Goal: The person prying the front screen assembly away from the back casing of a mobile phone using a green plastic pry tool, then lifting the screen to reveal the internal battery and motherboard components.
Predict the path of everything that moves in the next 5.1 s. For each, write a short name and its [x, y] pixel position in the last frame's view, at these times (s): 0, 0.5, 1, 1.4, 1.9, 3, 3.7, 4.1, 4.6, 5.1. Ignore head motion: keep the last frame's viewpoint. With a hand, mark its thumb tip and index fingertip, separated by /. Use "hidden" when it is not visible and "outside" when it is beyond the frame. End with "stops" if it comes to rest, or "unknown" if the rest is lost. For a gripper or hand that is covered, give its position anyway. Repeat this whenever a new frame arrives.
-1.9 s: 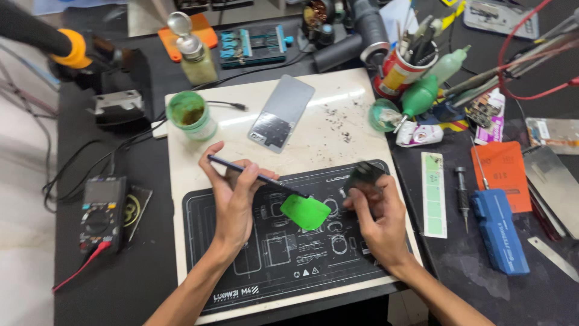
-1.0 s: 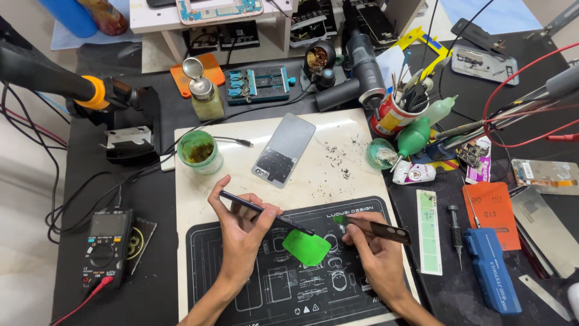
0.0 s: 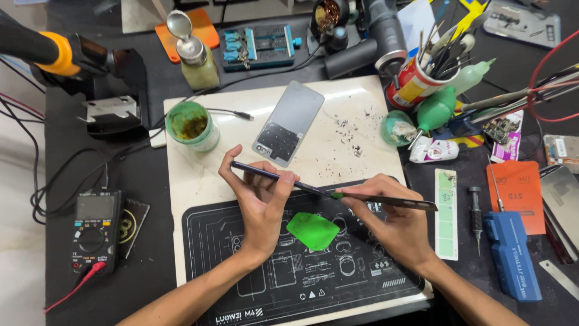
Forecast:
black smartphone: [283, 181] [284, 181] [287, 183] [286, 187] [287, 184] [288, 185] [286, 187] [286, 183] [289, 181] [294, 187]
metal pry blade with black handle: [387, 200] [382, 211] [360, 242] [351, 241] [381, 224] [374, 236] [348, 245] [363, 237] [347, 244] [344, 251]
left hand: [290, 177]/[243, 147] [293, 178]/[245, 148] [295, 179]/[245, 149] [296, 182]/[248, 152] [295, 181]/[246, 152] [299, 184]/[249, 152] [295, 181]/[248, 154] [295, 180]/[246, 150] [298, 191]/[237, 146] [299, 197]/[236, 146]
right hand: [348, 206]/[344, 192] [343, 207]/[339, 192] [342, 221]/[338, 202] [337, 223]/[336, 203] [347, 211]/[345, 197] [347, 215]/[344, 200] [333, 220]/[332, 202] [337, 205]/[337, 196] [331, 217]/[331, 203] [327, 225]/[327, 208]

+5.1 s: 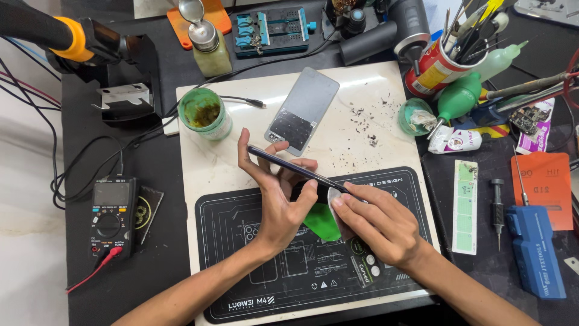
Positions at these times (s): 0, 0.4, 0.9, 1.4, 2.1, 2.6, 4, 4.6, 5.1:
black smartphone: [305, 176] [303, 172] [301, 172] [327, 183] [332, 187] [332, 181] [326, 183] [328, 190] [327, 197]
dark plastic phone casing frame: [305, 172] [303, 171] [301, 171] [330, 181] [334, 185] [334, 179] [326, 183] [328, 190] [327, 197]
metal pry blade with black handle: [356, 241] [355, 243] [390, 207] [408, 205] stops
left hand: [310, 186]/[246, 133] [310, 184]/[258, 137] [309, 181]/[258, 126] [341, 212]/[319, 123] [347, 222]/[340, 138] [354, 209]/[348, 143] [337, 211]/[362, 153] [329, 221]/[359, 152] [329, 227]/[364, 163]
right hand: [338, 215]/[338, 197] [339, 219]/[336, 199] [386, 234]/[398, 215] [356, 220]/[345, 170] [358, 200]/[356, 185] [359, 191]/[356, 157] [372, 178]/[361, 171] [378, 196]/[360, 154] [373, 183]/[360, 170]

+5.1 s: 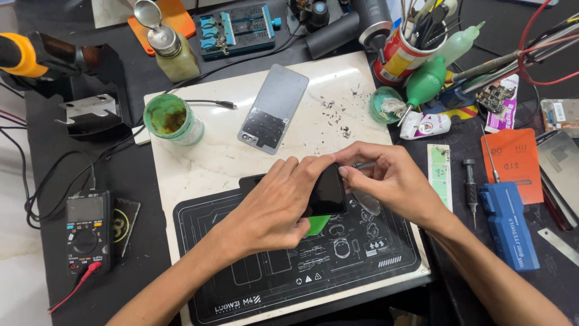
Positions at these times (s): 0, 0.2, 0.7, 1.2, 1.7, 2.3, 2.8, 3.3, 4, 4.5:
black smartphone: [299, 192] [289, 181] [282, 161] [289, 186] [284, 190] [283, 192] [283, 195] [281, 186] [284, 199] [279, 201]
dark plastic phone casing frame: [299, 192] [289, 181] [282, 161] [289, 186] [284, 190] [283, 192] [283, 195] [281, 184] [284, 197] [278, 199]
green plastic pry tool: [315, 224] [315, 224] [298, 222] [354, 166] [345, 172] [338, 171] [335, 166] [353, 172] [335, 220] [295, 225]
left hand: [304, 222]/[329, 155] [298, 209]/[314, 135] [299, 195]/[276, 113] [327, 210]/[303, 153] [323, 211]/[301, 156] [326, 210]/[302, 162] [327, 213]/[304, 167] [317, 213]/[319, 164] [316, 215]/[289, 195] [314, 215]/[291, 195]
right hand: [342, 174]/[330, 162] [346, 157]/[333, 142] [300, 239]/[308, 197] [347, 163]/[347, 161] [336, 172]/[335, 161] [330, 166]/[330, 162] [329, 162]/[327, 159] [342, 173]/[339, 170] [341, 214]/[329, 197] [327, 215]/[317, 202]

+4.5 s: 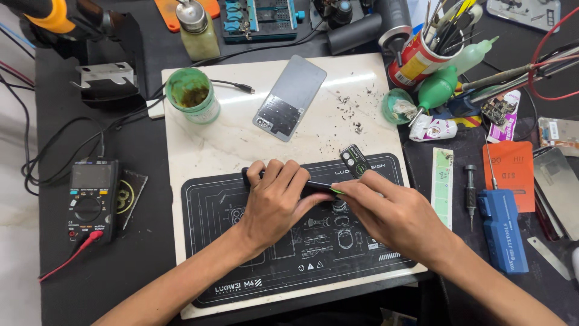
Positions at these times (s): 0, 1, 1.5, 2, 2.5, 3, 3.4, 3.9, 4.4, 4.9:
black smartphone: [294, 186] [270, 187] [258, 186] [254, 189] [260, 181] [282, 170] [307, 170] [303, 170] [305, 168] [306, 162]
dark plastic phone casing frame: [294, 183] [269, 183] [257, 182] [254, 187] [260, 179] [283, 166] [307, 166] [303, 166] [305, 164] [306, 158]
green plastic pry tool: [340, 192] [299, 189] [262, 183] [240, 180] [251, 171] [344, 168] [365, 179] [349, 169] [367, 172] [364, 173]
left hand: [327, 203]/[307, 180] [296, 191]/[273, 180] [290, 190]/[255, 163] [287, 191]/[253, 160] [277, 187]/[266, 165] [297, 170]/[294, 150] [335, 180]/[325, 153] [333, 179]/[321, 151] [332, 179]/[323, 155] [334, 172]/[323, 147]
right hand: [345, 201]/[337, 187] [305, 198]/[296, 182] [273, 194]/[261, 178] [261, 195]/[246, 177] [258, 183]/[250, 162] [328, 164]/[326, 153] [350, 171]/[353, 158] [341, 169]/[335, 150] [352, 163]/[352, 152] [352, 164]/[353, 152]

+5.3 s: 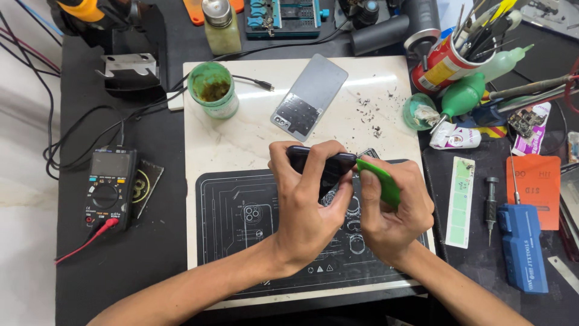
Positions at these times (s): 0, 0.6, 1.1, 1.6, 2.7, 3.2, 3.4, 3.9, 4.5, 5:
black smartphone: [322, 168] [319, 169] [318, 172] [315, 170] [321, 218] [317, 163] [316, 154] [321, 158] [323, 158] [330, 161]
dark plastic phone casing frame: [322, 165] [319, 166] [318, 168] [315, 167] [321, 218] [317, 163] [316, 154] [321, 158] [323, 158] [333, 161]
green plastic pry tool: [380, 180] [379, 174] [371, 167] [339, 162] [411, 160] [347, 193] [357, 182] [359, 188] [360, 186] [403, 161]
left hand: [348, 178]/[340, 151] [348, 176]/[341, 150] [351, 176]/[341, 155] [347, 175]/[338, 148] [300, 197]/[349, 138] [317, 139]/[307, 84] [337, 173]/[310, 73] [330, 194]/[323, 75] [333, 189]/[323, 76] [353, 188]/[321, 107]
right hand: [368, 168]/[374, 157] [359, 166]/[361, 151] [364, 172]/[356, 152] [363, 177]/[337, 153] [402, 159]/[401, 127] [328, 233]/[328, 182] [335, 223]/[331, 180] [328, 229]/[328, 186] [333, 229]/[331, 181] [393, 159]/[392, 128]

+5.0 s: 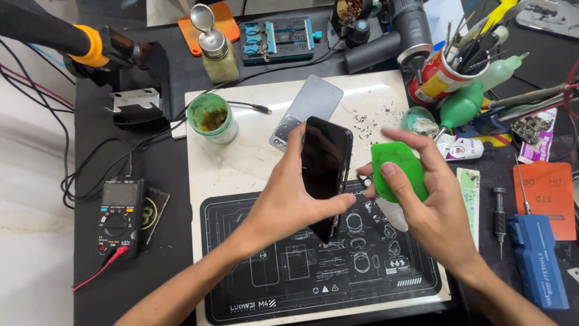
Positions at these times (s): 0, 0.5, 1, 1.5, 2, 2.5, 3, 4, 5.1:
black smartphone: [326, 176] [330, 177] [329, 178] [347, 174] [332, 190] [330, 201] [323, 184] [310, 170] [252, 125]
dark plastic phone casing frame: [329, 176] [332, 176] [331, 176] [350, 171] [332, 186] [330, 196] [336, 185] [336, 165] [382, 159]
green plastic pry tool: [399, 172] [401, 175] [393, 177] [413, 164] [412, 167] [408, 184] [410, 190] stops
left hand: [350, 202]/[314, 123] [355, 198]/[307, 133] [350, 200]/[302, 139] [360, 203]/[323, 135] [338, 221]/[343, 154] [329, 204]/[347, 170] [340, 195]/[342, 141] [325, 169]/[329, 133] [236, 112]/[285, 84]
right hand: [388, 171]/[386, 139] [387, 167]/[386, 155] [376, 167]/[378, 162] [398, 159]/[396, 152] [392, 170]/[391, 157] [394, 196]/[385, 183] [398, 189]/[402, 167] [353, 211]/[346, 171] [423, 158]/[392, 148]

